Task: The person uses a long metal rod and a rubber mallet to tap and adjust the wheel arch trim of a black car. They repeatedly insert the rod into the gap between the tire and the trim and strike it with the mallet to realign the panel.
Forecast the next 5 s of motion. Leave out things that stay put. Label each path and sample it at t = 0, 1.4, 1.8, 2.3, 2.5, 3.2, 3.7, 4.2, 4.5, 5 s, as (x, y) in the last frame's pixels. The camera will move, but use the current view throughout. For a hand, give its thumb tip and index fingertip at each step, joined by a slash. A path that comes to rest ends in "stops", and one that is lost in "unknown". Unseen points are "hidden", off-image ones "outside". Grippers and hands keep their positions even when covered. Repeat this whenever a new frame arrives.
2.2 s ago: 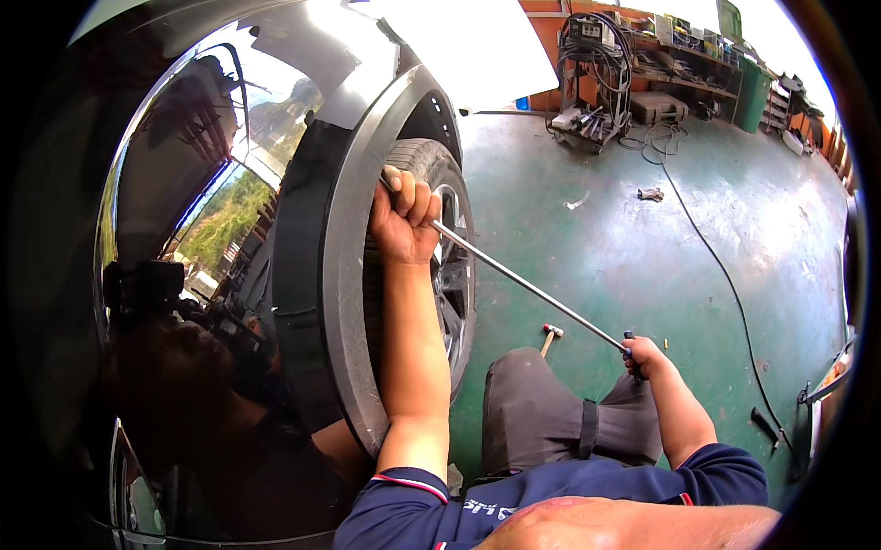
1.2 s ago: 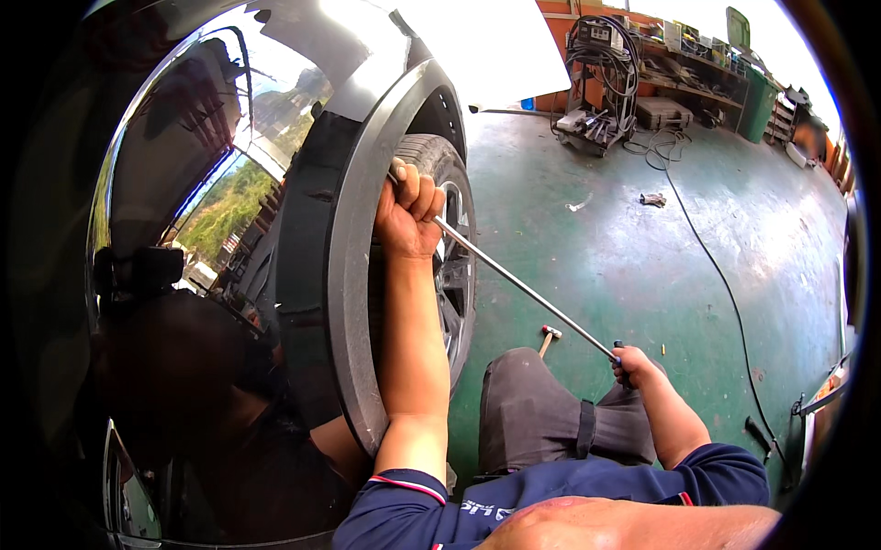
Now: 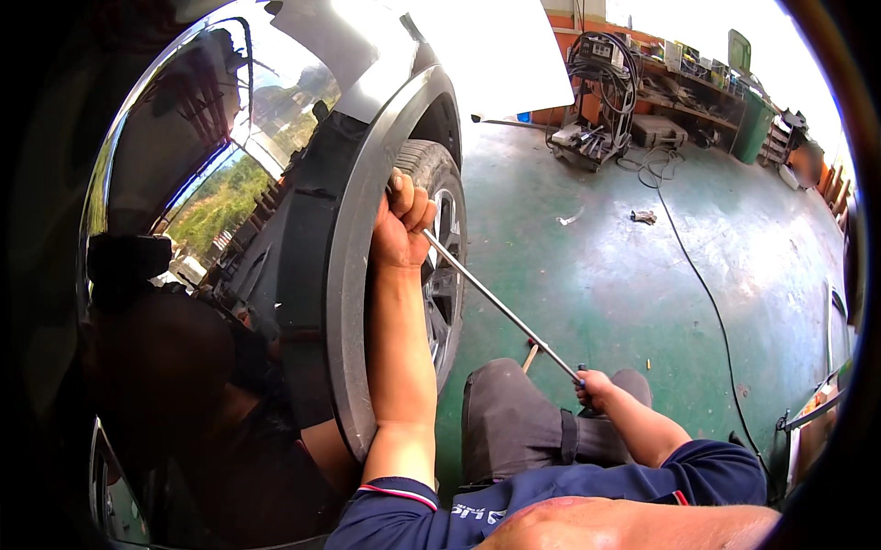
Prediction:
long metal rod with T-handle: (487, 294) (492, 293) (486, 299) (495, 286) (495, 287) (502, 263) (447, 256) (401, 283) (408, 285) (441, 292)
red-tipped mallet with wooden handle: (530, 357) (530, 357) (530, 357) (530, 357) (530, 357) (530, 357) (523, 366) (517, 368) (510, 369) (527, 349)
left hand: (378, 171)/(400, 189) (378, 174)/(398, 185) (378, 173)/(396, 187) (373, 173)/(401, 188) (375, 175)/(405, 189) (380, 180)/(418, 186) (376, 187)/(368, 183) (360, 210)/(323, 210) (362, 212)/(327, 205) (361, 317)/(330, 188)
right hand: (576, 375)/(577, 382) (592, 378)/(593, 384) (575, 386)/(576, 392) (593, 360)/(590, 369) (598, 365)/(595, 374) (612, 340)/(614, 344) (498, 397)/(504, 385) (500, 383)/(501, 386) (486, 379)/(490, 377) (513, 342)/(527, 346)

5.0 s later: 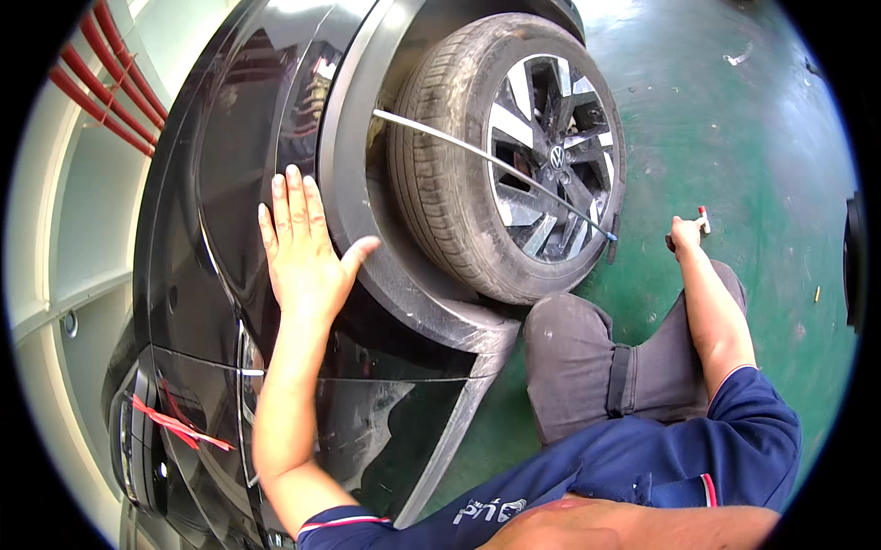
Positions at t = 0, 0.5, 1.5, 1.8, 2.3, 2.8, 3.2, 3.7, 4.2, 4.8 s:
red-tipped mallet with wooden handle: (692, 228) (666, 178) (394, 80) (410, 60) (428, 45) (398, 62) (391, 56) (368, 39) (371, 22) (373, 21)
left hand: (377, 237)/(308, 175) (388, 108)/(335, 36) (276, 193)/(221, 141) (266, 184)/(214, 143) (184, 120)/(153, 140) (172, 128)/(157, 137) (179, 116)/(159, 128) stops
right hand: (679, 216)/(699, 223) (652, 190)/(661, 179) (422, 124)/(433, 132) (422, 115)/(437, 129) (440, 89)/(447, 109) (415, 105)/(425, 123) (409, 97)/(420, 117) (395, 70)/(419, 91) (395, 68)/(422, 86) (397, 63)/(422, 82)

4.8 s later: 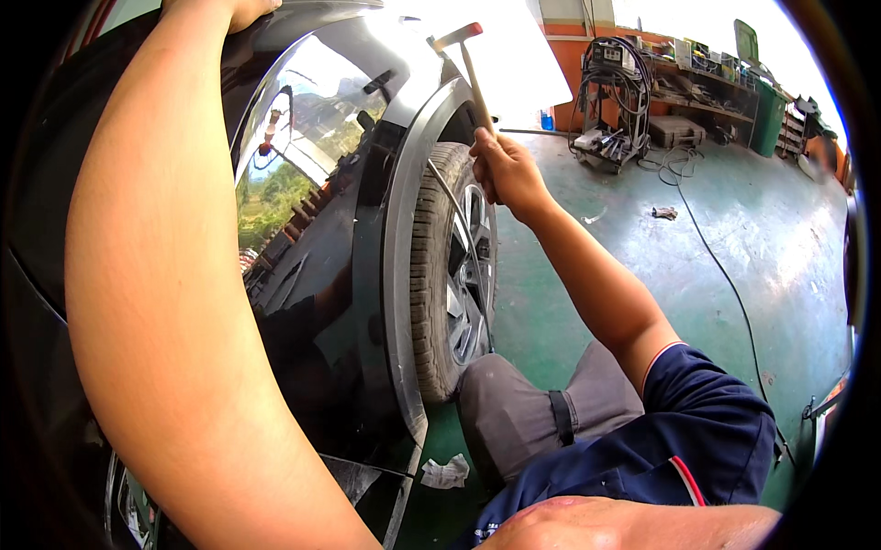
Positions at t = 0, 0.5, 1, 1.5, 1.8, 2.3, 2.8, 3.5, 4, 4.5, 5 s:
red-tipped mallet with wooden handle: (478, 96) (493, 90) (464, 105) (491, 94) (466, 100) (487, 85) (464, 95) (483, 86) (468, 95) (490, 84) (469, 100)

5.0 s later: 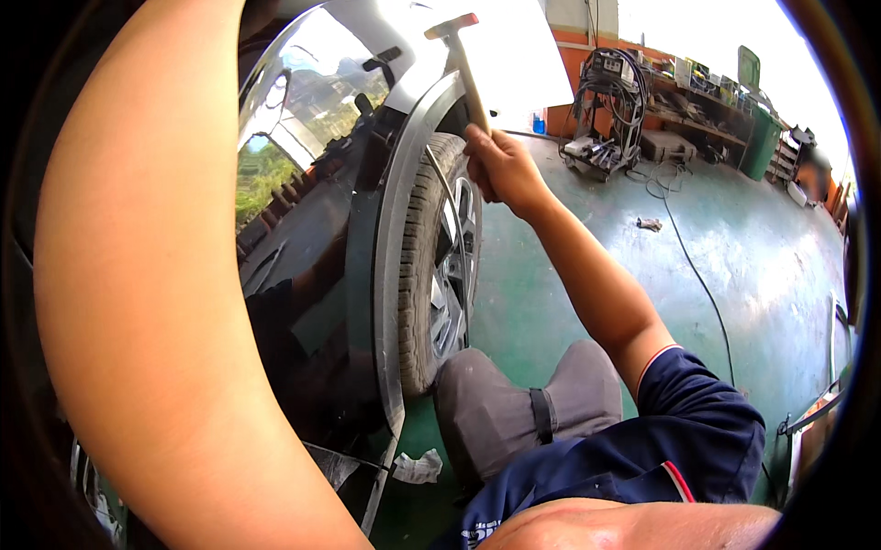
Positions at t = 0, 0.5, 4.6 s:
red-tipped mallet with wooden handle: (471, 89) (484, 89) (486, 79)
right hand: (480, 123)/(475, 150) (470, 139)/(468, 162) (471, 115)/(466, 136)

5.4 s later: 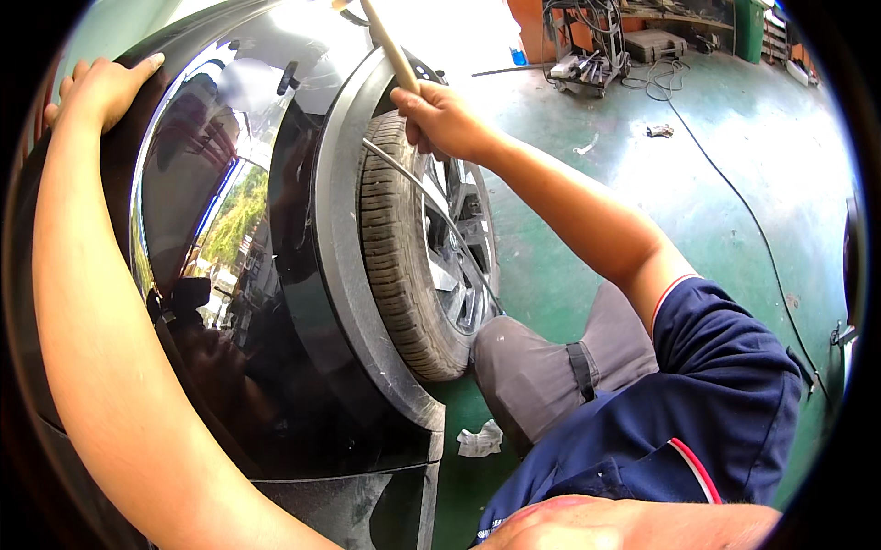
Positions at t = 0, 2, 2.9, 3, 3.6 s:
red-tipped mallet with wooden handle: (392, 52) (418, 72) (382, 91) (381, 95) (481, 156)
right hand: (397, 94)/(410, 119) (410, 110)/(412, 129) (399, 140)/(409, 156) (396, 144)/(407, 160) (478, 188)/(476, 208)

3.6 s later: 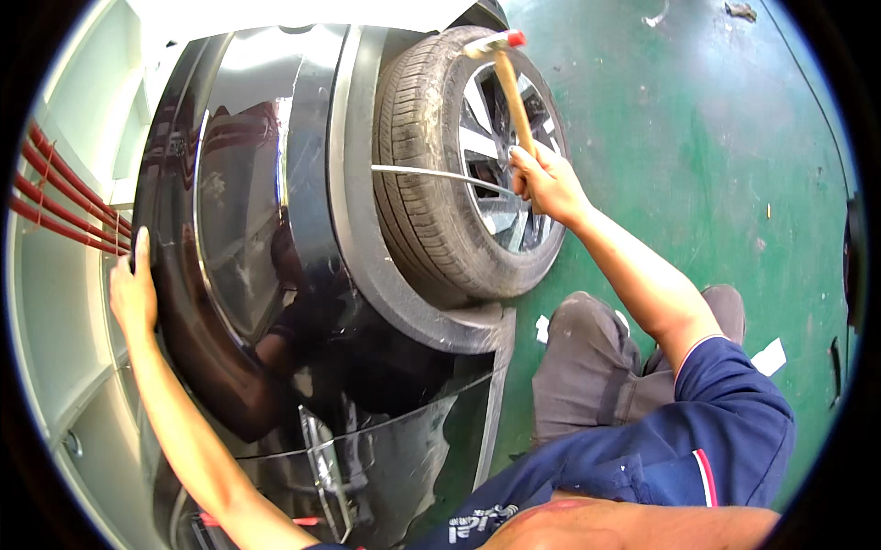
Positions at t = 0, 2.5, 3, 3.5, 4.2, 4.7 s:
red-tipped mallet with wooden handle: (516, 107) (654, 360) (652, 408) (630, 345) (365, 123) (363, 116)
left hand: (143, 236)/(125, 254) (186, 278)/(190, 223) (177, 292)/(163, 241) (116, 234)/(98, 200) (112, 224)/(120, 196) (120, 224)/(131, 201)
right hand: (516, 151)/(518, 169) (643, 385)/(642, 394) (633, 413)/(631, 417) (628, 378)/(627, 377) (390, 189)/(402, 150) (381, 166)/(393, 131)

